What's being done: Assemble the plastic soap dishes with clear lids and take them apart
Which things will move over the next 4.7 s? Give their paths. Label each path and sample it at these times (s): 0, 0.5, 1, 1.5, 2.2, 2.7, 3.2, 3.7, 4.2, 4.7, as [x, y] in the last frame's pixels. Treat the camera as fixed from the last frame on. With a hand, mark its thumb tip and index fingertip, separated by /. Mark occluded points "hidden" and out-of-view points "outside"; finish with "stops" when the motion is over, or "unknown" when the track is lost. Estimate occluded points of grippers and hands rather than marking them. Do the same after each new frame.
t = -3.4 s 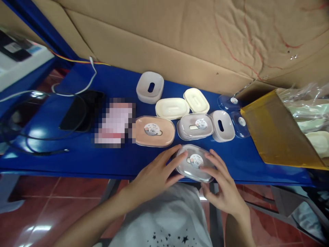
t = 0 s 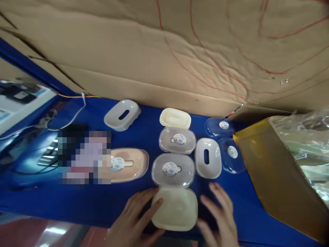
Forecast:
cream soap dish base: [175, 209] [175, 212] [170, 213] [162, 208] [161, 206] [159, 209] [160, 207] [160, 206] [163, 206] [164, 207]
clear lid with sticker: [232, 155] [234, 176] [203, 190] [163, 209] [160, 208] [158, 210] [159, 208] [159, 207] [162, 207] [163, 208]
left hand: [156, 218]/[163, 201] [156, 220]/[161, 202] [154, 218]/[164, 194] [145, 219]/[152, 194] [143, 219]/[151, 192] [144, 219]/[153, 195] [146, 219]/[155, 198] [148, 217]/[156, 195] [148, 217]/[157, 195] [147, 215]/[157, 193]
right hand: [198, 217]/[200, 195] [221, 183]/[235, 178] unknown

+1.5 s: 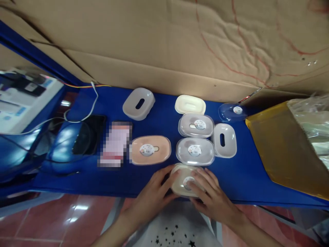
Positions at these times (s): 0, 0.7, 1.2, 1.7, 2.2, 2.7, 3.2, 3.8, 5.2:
cream soap dish base: [188, 181] [186, 180] [186, 182] [186, 181] [186, 180] [188, 180] [189, 180] [191, 180] [195, 183]
right hand: [195, 194]/[186, 184] [191, 194]/[183, 188] [191, 194]/[188, 183] [192, 194]/[189, 182] [191, 195]/[190, 180] [194, 196]/[193, 183] [196, 197]/[195, 186] [197, 197]/[197, 186] [196, 200]/[199, 188]

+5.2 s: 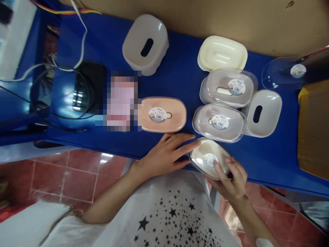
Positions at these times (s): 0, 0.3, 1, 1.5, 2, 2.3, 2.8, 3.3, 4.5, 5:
cream soap dish base: [209, 158] [211, 159] [208, 157] [207, 156] [206, 155] [205, 155] [204, 156] [203, 155] [199, 156] [201, 159]
clear lid with sticker: [210, 160] [215, 162] [210, 159] [209, 158] [208, 157] [208, 156] [208, 156] [205, 157] [238, 161] [248, 159]
left hand: [189, 158]/[201, 142] [192, 162]/[200, 142] [193, 159]/[202, 143] [194, 165]/[201, 144] [191, 158]/[204, 149] [195, 161]/[207, 151] [195, 168]/[208, 151] [188, 160]/[208, 150] [187, 166]/[193, 155] [189, 167]/[195, 155]
right hand: [206, 171]/[214, 164] [210, 174]/[225, 166] [209, 172]/[215, 163] [209, 172]/[214, 162] [208, 171]/[212, 165] [208, 172]/[213, 166] [209, 171]/[216, 164] [209, 171]/[207, 168] [233, 177]/[249, 175] [271, 153]/[300, 145]

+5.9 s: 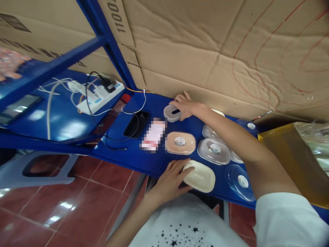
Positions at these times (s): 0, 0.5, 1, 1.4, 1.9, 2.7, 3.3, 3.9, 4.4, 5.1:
gray slotted soap dish insert: [236, 157] [236, 157] [236, 157] [236, 157] [236, 157] [236, 157] [236, 157] [248, 148] [251, 151] [252, 158]
cream soap dish base: [199, 176] [203, 174] [206, 176] [206, 176] [208, 174] hidden hidden [179, 114] hidden hidden
clear lid with sticker: [241, 182] [241, 182] [241, 182] [241, 182] [242, 186] [208, 176] [205, 180] [177, 111] [187, 115] [180, 112]
gray slotted soap dish insert: [174, 112] [215, 132] [207, 175] [207, 176] [209, 174] [208, 176] [205, 181] [177, 113] [187, 117] [180, 114]
left hand: [189, 185]/[194, 169] [196, 183]/[199, 162] [196, 181]/[201, 159] [194, 185]/[203, 168] [198, 188]/[206, 167] [202, 187]/[207, 166] [192, 184]/[202, 169] [178, 120]/[173, 105] [191, 121]/[198, 111] [204, 118]/[202, 115]
right hand: [182, 120]/[170, 105] [206, 148]/[217, 117] [202, 187]/[209, 165] [210, 194]/[221, 172] [236, 198]/[243, 175] [206, 192]/[209, 171] [205, 195]/[218, 171] [234, 171]/[237, 158] [242, 167]/[249, 163] [244, 167]/[249, 167]

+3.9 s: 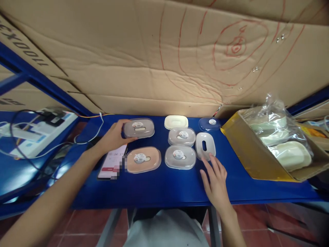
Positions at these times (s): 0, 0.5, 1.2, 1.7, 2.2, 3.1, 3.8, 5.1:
gray slotted soap dish insert: [206, 146] [212, 147] [214, 153] [194, 178] [170, 186] [171, 185] [169, 184] [166, 186]
clear lid with sticker: [139, 127] [147, 129] [138, 128] stops
gray slotted soap dish insert: [139, 129] [147, 131] [139, 130] stops
cream soap dish base: [176, 122] [176, 122] [172, 120] [171, 189] [175, 186] [173, 187] [174, 185] [173, 182]
clear lid with sticker: [210, 124] [210, 124] [210, 124] [210, 124] [210, 124] [210, 124] [215, 160] [173, 182]
left hand: [138, 137]/[131, 122] [150, 134]/[155, 122] [165, 127]/[162, 124] [158, 206]/[161, 200] [159, 203]/[157, 177] [158, 198]/[166, 186] [161, 197]/[165, 179] [167, 198]/[169, 174]
right hand: [202, 171]/[200, 158] [210, 165]/[216, 158] [211, 164]/[217, 162] [202, 196]/[205, 190] [183, 202]/[181, 195] [210, 147]/[204, 136] [212, 168]/[213, 153] unknown

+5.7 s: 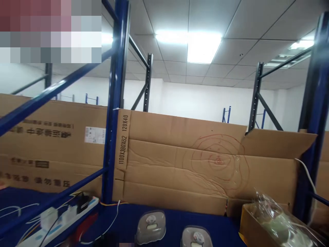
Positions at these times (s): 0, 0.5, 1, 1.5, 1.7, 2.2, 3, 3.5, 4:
clear lid with sticker: outside outside outside outside outside [211, 246] stops
clear lid with sticker: outside outside outside outside outside outside outside [179, 233] [177, 232]

